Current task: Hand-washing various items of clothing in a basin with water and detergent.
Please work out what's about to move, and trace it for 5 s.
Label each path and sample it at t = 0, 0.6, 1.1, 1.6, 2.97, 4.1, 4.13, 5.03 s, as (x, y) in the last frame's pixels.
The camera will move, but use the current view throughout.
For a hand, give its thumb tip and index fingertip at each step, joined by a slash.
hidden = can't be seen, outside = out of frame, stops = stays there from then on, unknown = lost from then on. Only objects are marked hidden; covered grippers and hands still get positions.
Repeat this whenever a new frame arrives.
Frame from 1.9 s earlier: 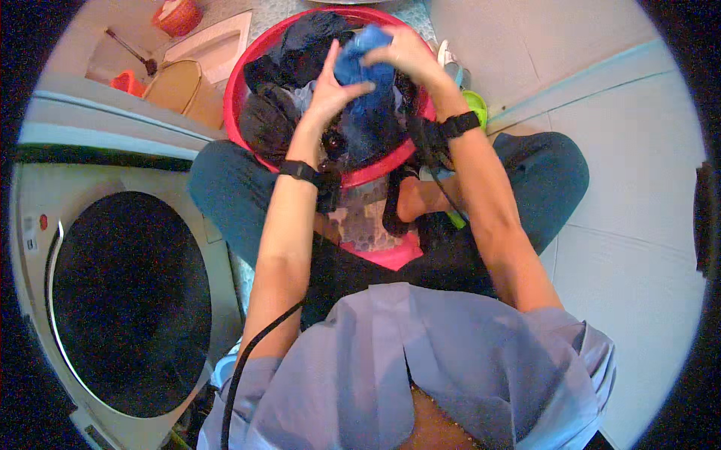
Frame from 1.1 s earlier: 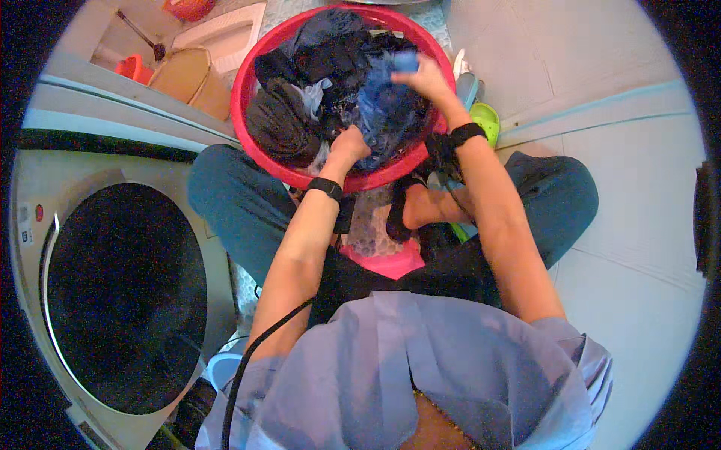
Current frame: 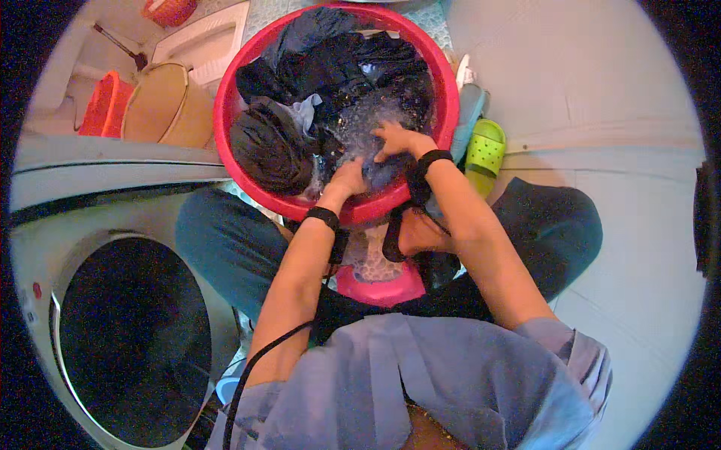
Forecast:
blue garment: (377, 163) (377, 119) (358, 124) (366, 138) (366, 97) (409, 88) (412, 83) (425, 67)
left hand: (365, 187)/(361, 161) (398, 13)/outside (365, 118)/(348, 85) (354, 151)/(348, 138) (383, 104)/(365, 75) (428, 71)/(409, 70) (429, 62)/(412, 63) (449, 64)/(439, 60)
right hand: (382, 163)/(374, 128) (364, 115)/outside (352, 120)/(350, 96) (361, 150)/(358, 139) (383, 44)/(369, 46) (388, 59)/(397, 48) (392, 46)/(397, 37) (392, 19)/(396, 30)

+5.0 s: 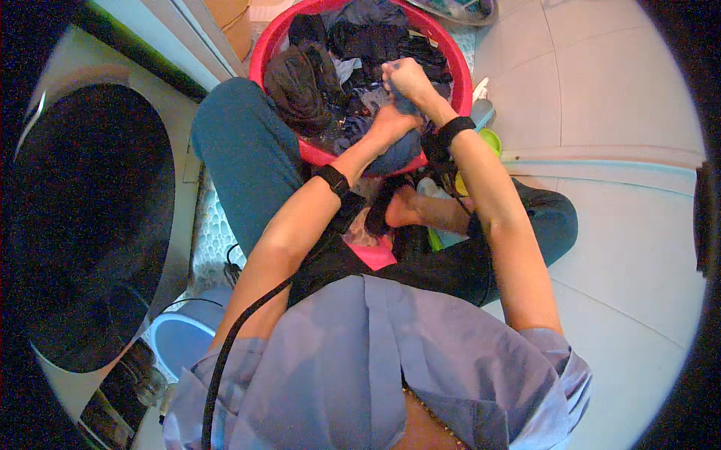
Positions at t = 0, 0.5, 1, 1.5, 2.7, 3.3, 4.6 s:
blue garment: (401, 121) (322, 118) (349, 145) (373, 175) (365, 162) (360, 173) (372, 185)
left hand: (423, 123)/(416, 114) (327, 108)/(323, 107) (379, 199)/(373, 177) (373, 213)/(386, 179) (335, 169)/(364, 165) (359, 164)/(367, 165) (377, 181)/(382, 170)
right hand: (378, 68)/(380, 78) (366, 88)/(363, 119) (368, 141)/(346, 137) (363, 180)/(358, 171) (395, 159)/(380, 152) (342, 139)/(354, 131) (360, 130)/(359, 122)

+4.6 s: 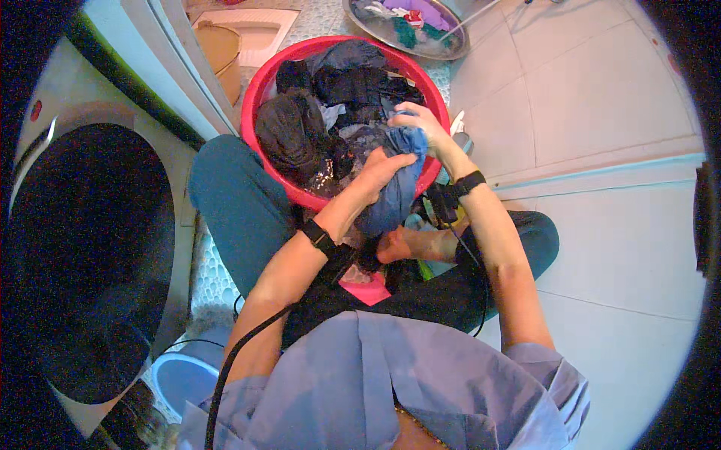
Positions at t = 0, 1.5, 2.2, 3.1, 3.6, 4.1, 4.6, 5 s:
blue garment: (398, 175) (348, 17) stops
small black garment with grey patch: hidden hidden hidden (371, 184) (340, 199) (330, 195) (357, 193) (322, 216)
left hand: (412, 158)/(412, 153) (420, 227)/(421, 228) (323, 187)/(327, 186) (325, 178)/(328, 179) (318, 176)/(347, 182) (308, 165)/(322, 164) (343, 194)/(346, 199) (318, 191)/(330, 186)
right hand: (394, 119)/(390, 115) (417, 84)/(415, 84) (331, 189)/(338, 180) (377, 164)/(389, 162) (323, 185)/(331, 178) (313, 165)/(324, 164) (370, 206)/(372, 193) (330, 226)/(316, 216)

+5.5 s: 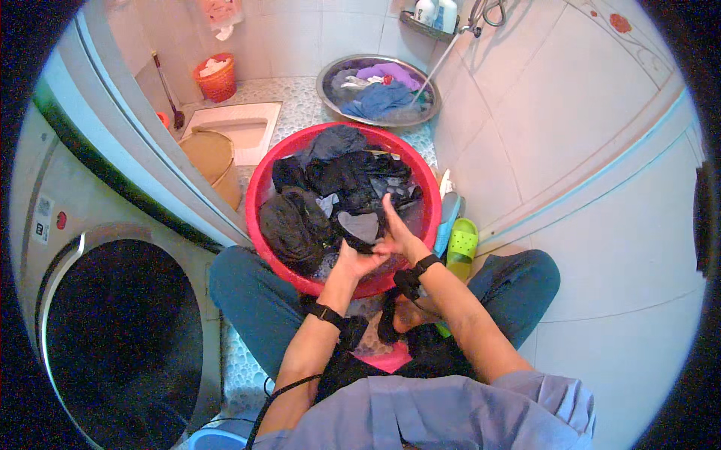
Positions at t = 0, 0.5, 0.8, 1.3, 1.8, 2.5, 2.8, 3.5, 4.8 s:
small black garment with grey patch: (359, 231) (365, 230) (380, 224) (364, 228) (371, 248) hidden hidden hidden hidden
black garment with white label: (388, 171) (388, 171) (388, 171) (388, 171) (388, 171) (388, 171) (386, 170) (389, 181) (386, 224)
left hand: (364, 221)/(375, 223) (355, 218)/(379, 217) (370, 221)/(391, 224) (384, 240)/(374, 238) (371, 259)/(355, 240) (397, 309)/(402, 308) (379, 250)/(385, 249) (242, 183)/(230, 163) (370, 222)/(373, 221)
right hand: (379, 202)/(361, 213) (370, 212)/(365, 201) (378, 200)/(368, 192) (356, 222)/(358, 216) (377, 233)/(375, 236) (390, 183)/(391, 186) (389, 166)/(394, 161) (390, 193)/(395, 185) (389, 233)/(398, 239)

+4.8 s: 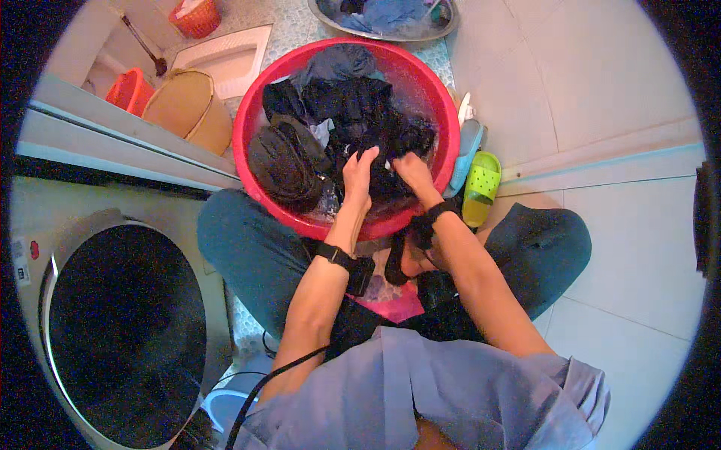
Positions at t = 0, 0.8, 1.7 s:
black garment with white label: (392, 152) (376, 164) (376, 188)
left hand: (374, 150)/(376, 148) (381, 190)/(371, 176) (341, 144)/(369, 148)
right hand: (393, 158)/(403, 164) (374, 173)/(372, 143) (350, 180)/(353, 174)

